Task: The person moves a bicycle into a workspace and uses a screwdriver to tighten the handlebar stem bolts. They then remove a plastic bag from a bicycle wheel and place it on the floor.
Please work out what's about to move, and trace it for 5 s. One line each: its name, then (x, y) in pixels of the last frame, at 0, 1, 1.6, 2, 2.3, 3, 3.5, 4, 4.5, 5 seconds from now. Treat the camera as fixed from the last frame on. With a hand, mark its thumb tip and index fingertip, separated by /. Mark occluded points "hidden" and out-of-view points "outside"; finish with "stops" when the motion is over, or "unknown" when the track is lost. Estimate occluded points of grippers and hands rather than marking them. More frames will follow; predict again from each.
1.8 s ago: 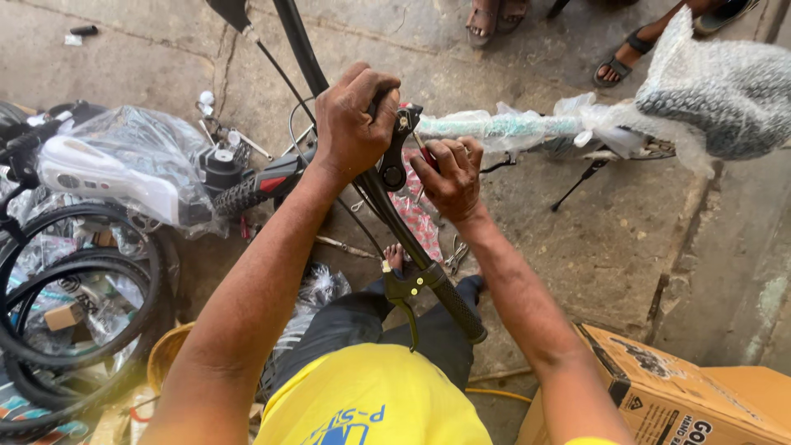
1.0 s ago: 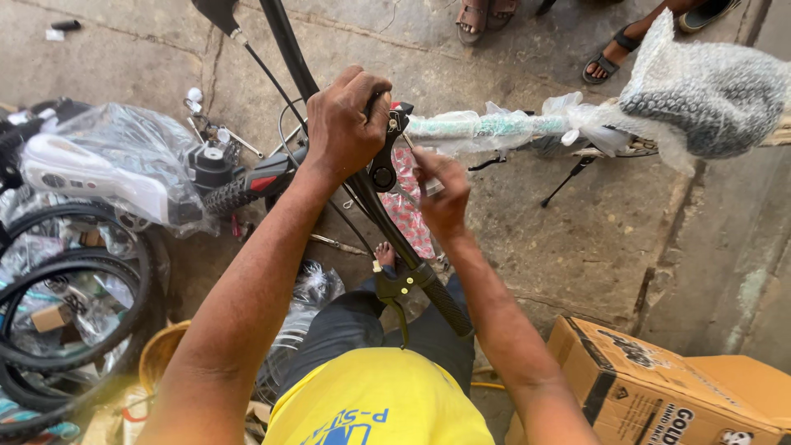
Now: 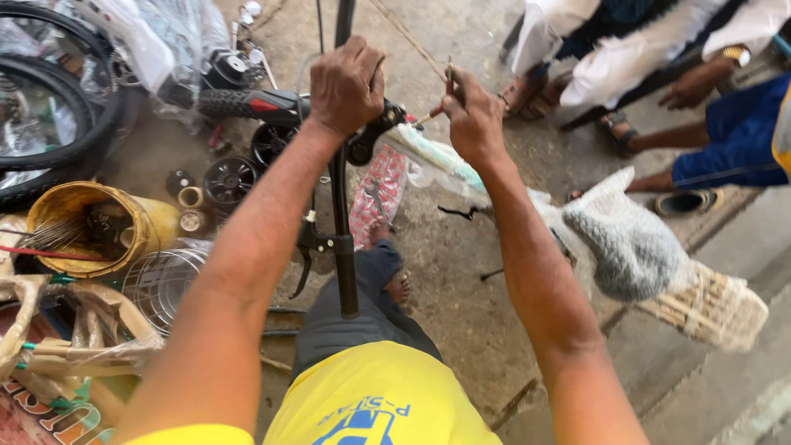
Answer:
bicycle with black handlebar and plastic-wrapped mint frame: (426, 151) (417, 120) (429, 129) (436, 133) (438, 139) (427, 152) (429, 162) stops
red Y-shaped hex wrench: (450, 99) (395, 64) (407, 80) (414, 71) (420, 66) (419, 93) (409, 112) (402, 114) (399, 123) (397, 132)
left hand: (377, 66)/(376, 63) (356, 84)/(346, 68) (358, 84)/(350, 73) (358, 85)/(350, 77) (364, 90)/(355, 84) (386, 131)/(377, 108) (402, 125)/(390, 102) (400, 121)/(387, 101) (402, 123)/(369, 88) (408, 126)/(364, 96)
right hand: (450, 98)/(449, 75) (393, 62)/(395, 55) (388, 69)/(401, 73) (413, 82)/(406, 81) (411, 73)/(406, 71) (409, 106)/(421, 91) (403, 121)/(421, 110) (415, 126)/(412, 120) (407, 122)/(400, 123) (399, 153)/(387, 147)

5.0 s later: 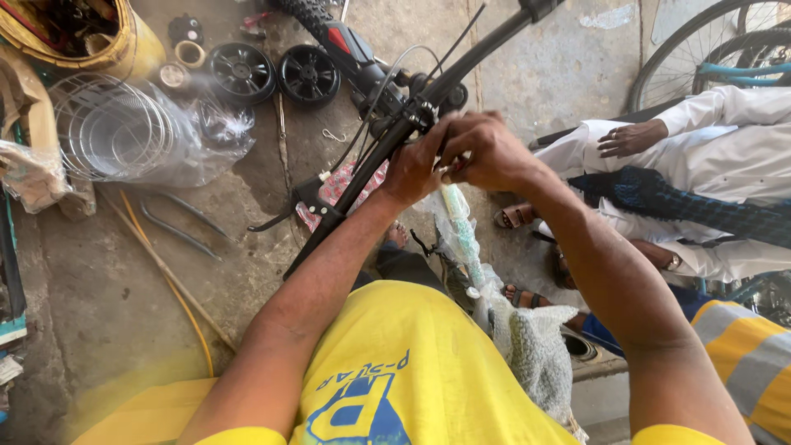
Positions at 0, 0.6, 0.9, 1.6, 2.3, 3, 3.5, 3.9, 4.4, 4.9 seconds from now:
bicycle with black handlebar and plastic-wrapped mint frame: (452, 198) (457, 198) (460, 195) (459, 190) (457, 191) (461, 199) (458, 188) (461, 191) stops
red Y-shaped hex wrench: (455, 161) (447, 172) (440, 169) (473, 167) (466, 176) (436, 177) (464, 159) (488, 144) (521, 123) (496, 123)
left hand: (459, 158)/(452, 112) (388, 200)/(379, 190) (352, 214)/(324, 206) stops
right hand: (444, 177)/(439, 166) (439, 180)/(431, 173) (434, 181)/(421, 173) (483, 145)/(482, 128) (458, 192)/(471, 162) (444, 174)/(435, 185) (436, 180)/(412, 145) (431, 159)/(433, 114) (512, 128)/(511, 118) (494, 125)/(488, 103)

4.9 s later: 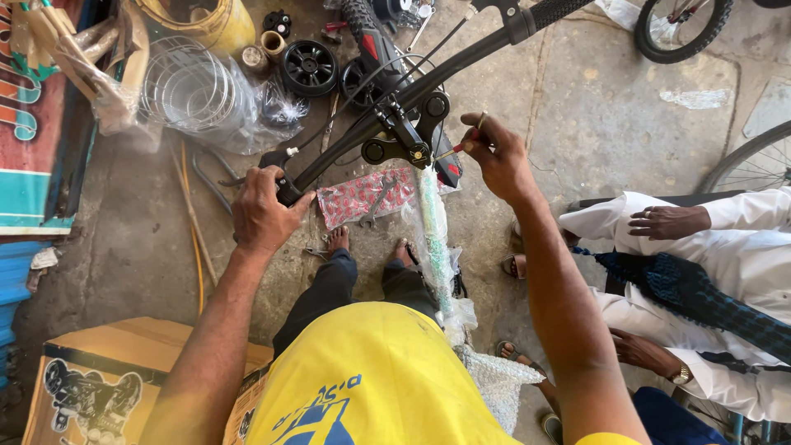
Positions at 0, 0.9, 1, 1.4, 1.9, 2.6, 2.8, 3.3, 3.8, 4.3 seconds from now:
left hand: (311, 197)/(279, 172) (313, 199)/(279, 173) (314, 196)/(280, 173) (413, 167)/(402, 151) (416, 155)/(415, 154) (422, 149)/(429, 152) (432, 166)/(425, 156) (427, 175)/(423, 154) (428, 175)/(426, 152) (304, 206)/(272, 185)
right hand: (468, 143)/(467, 121) (462, 135)/(459, 110) (461, 134)/(457, 109) (458, 141)/(453, 134) (454, 133)/(455, 124) (466, 148)/(464, 131) (474, 133)/(465, 128) (451, 110)/(465, 138) (471, 127)/(471, 123) (472, 122)/(470, 130)

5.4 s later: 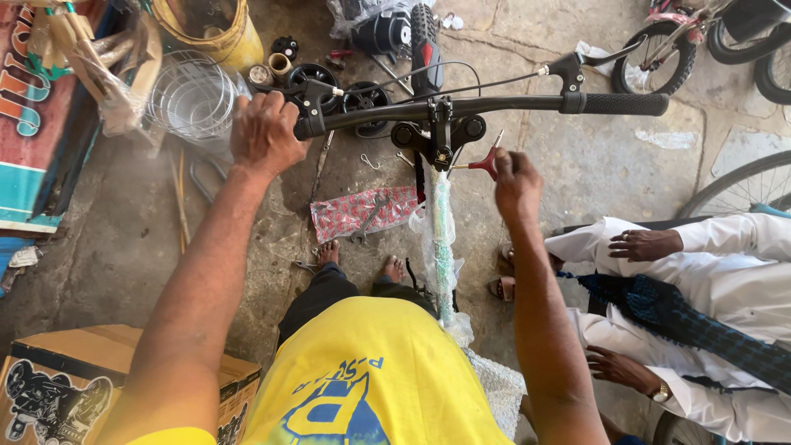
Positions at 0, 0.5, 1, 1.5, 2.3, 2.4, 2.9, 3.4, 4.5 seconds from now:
red Y-shaped hex wrench: (487, 164) (491, 159) (486, 157) (486, 158) (490, 167) (487, 169) (490, 168) (494, 174) (499, 182)
left hand: (310, 129)/(291, 120) (314, 123)/(294, 117) (309, 117)/(295, 113) (328, 133)/(303, 95) (468, 167)/(460, 162) (471, 165)/(464, 162) (463, 166)/(461, 173) (468, 175)/(464, 175) (468, 179)/(464, 178)
right hand: (501, 150)/(503, 154) (507, 157)/(507, 149) (474, 174)/(479, 149) (486, 154)/(481, 147) (484, 147)/(486, 164) (481, 148)/(481, 170) (500, 170)/(486, 162) (504, 165)/(486, 173) (518, 160)/(496, 186)

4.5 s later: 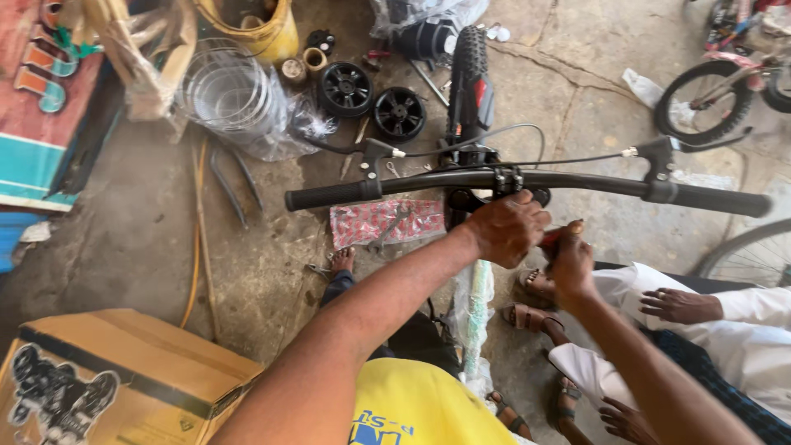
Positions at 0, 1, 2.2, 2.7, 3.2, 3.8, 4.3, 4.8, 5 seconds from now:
bicycle with black handlebar and plastic-wrapped mint frame: (482, 272) (497, 271) (515, 263) (458, 239) stops
red Y-shaped hex wrench: (552, 241) (537, 251) (511, 276) (450, 251) (373, 203) (399, 227) (485, 249) (473, 243) (484, 241)
left hand: (526, 242)/(521, 239) (465, 233)/(464, 233) (498, 186)/(491, 163) (443, 163)/(452, 168) (394, 157)/(412, 186) (435, 184)/(438, 200) (460, 188)/(461, 186) (465, 183)/(495, 188) (463, 184)/(493, 187)
right hand: (579, 223)/(548, 244) (545, 245)/(532, 251) (521, 257)/(517, 253) (468, 227)/(474, 223) (375, 185)/(385, 178) (404, 211)/(413, 199) (483, 227)/(484, 223) (477, 216)/(481, 217) (482, 214)/(491, 221)

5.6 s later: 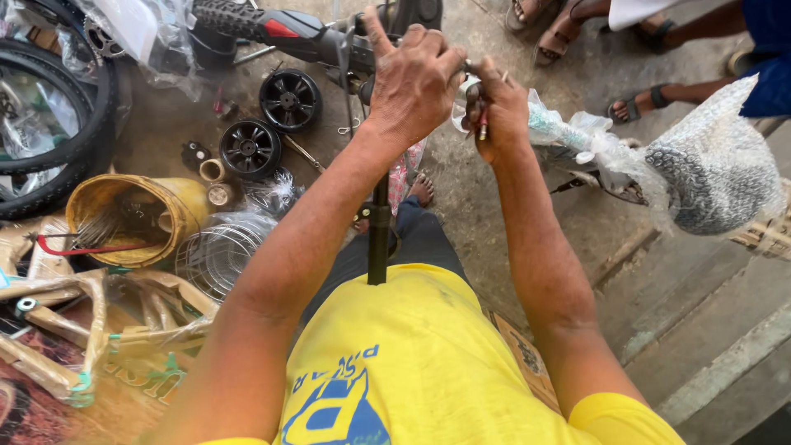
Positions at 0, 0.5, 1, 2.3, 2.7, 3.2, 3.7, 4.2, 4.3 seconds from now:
bicycle with black handlebar and plastic-wrapped mint frame: (507, 111) (505, 106) (503, 102) (497, 101) (492, 104) stops
red Y-shaped hex wrench: (483, 117) (499, 170) (479, 144) (440, 126) (438, 136) (434, 136) (432, 142) (429, 130) (429, 133)
right hand: (489, 65)/(473, 71) (513, 169)/(498, 163) (476, 154)/(486, 140) (430, 132)/(440, 119) (435, 123)/(445, 114) (469, 131)/(437, 125) (452, 146)/(427, 134) (417, 137)/(436, 123) (407, 123)/(432, 112)

